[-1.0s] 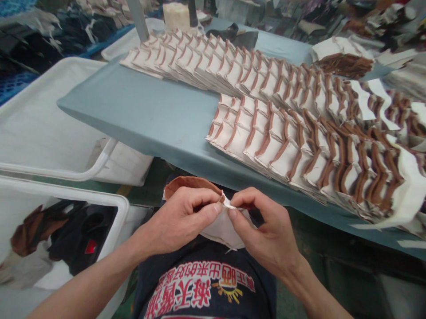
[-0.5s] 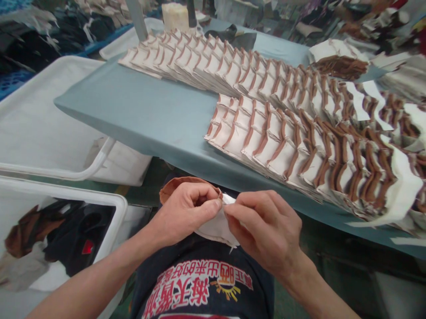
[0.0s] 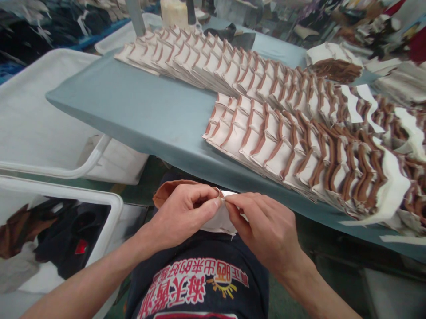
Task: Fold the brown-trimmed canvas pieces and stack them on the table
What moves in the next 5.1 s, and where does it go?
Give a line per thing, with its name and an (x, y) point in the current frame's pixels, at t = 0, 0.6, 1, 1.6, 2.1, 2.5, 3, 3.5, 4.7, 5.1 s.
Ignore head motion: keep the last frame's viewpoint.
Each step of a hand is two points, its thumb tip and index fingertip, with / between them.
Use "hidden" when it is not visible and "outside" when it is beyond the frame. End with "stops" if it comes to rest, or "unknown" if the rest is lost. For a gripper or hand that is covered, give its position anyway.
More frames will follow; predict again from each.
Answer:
brown-trimmed canvas piece: (213, 215) (216, 205) (218, 208) (220, 216) (221, 222) (220, 229) (220, 218) (215, 214) (213, 186) (215, 191)
left hand: (219, 200)/(216, 218) (222, 200)/(219, 216) (218, 203)/(217, 217) (221, 207)/(220, 221) (225, 213)/(212, 223) (231, 222)/(211, 228) (210, 202)/(211, 214) (220, 191)/(211, 205) (212, 192)/(218, 197) (211, 188)/(213, 197)
right hand: (228, 202)/(226, 208) (231, 199)/(230, 212) (236, 201)/(230, 207) (238, 209)/(232, 214) (221, 212)/(232, 216) (230, 213)/(233, 225) (236, 196)/(233, 198) (228, 193)/(222, 188) (224, 195)/(221, 202) (223, 193)/(219, 203)

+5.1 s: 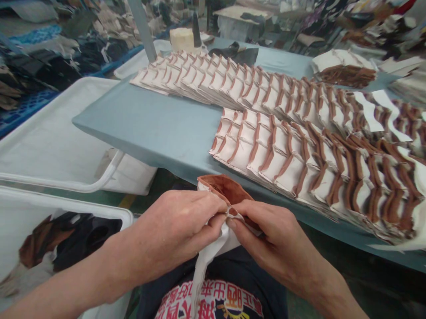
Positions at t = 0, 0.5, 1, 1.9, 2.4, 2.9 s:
brown-trimmed canvas piece: (223, 217) (220, 225) (217, 230) (217, 229) (227, 217) (230, 219)
left hand: (219, 214)/(221, 224) (212, 213)/(205, 231) (206, 216)/(204, 232) (213, 211)/(206, 228) (216, 228)/(212, 234) (213, 223)/(214, 240)
right hand: (232, 219)/(228, 230) (225, 220)/(238, 241) (223, 223)/(229, 238) (226, 221)/(227, 231) (229, 225)/(225, 231) (229, 228)/(225, 236)

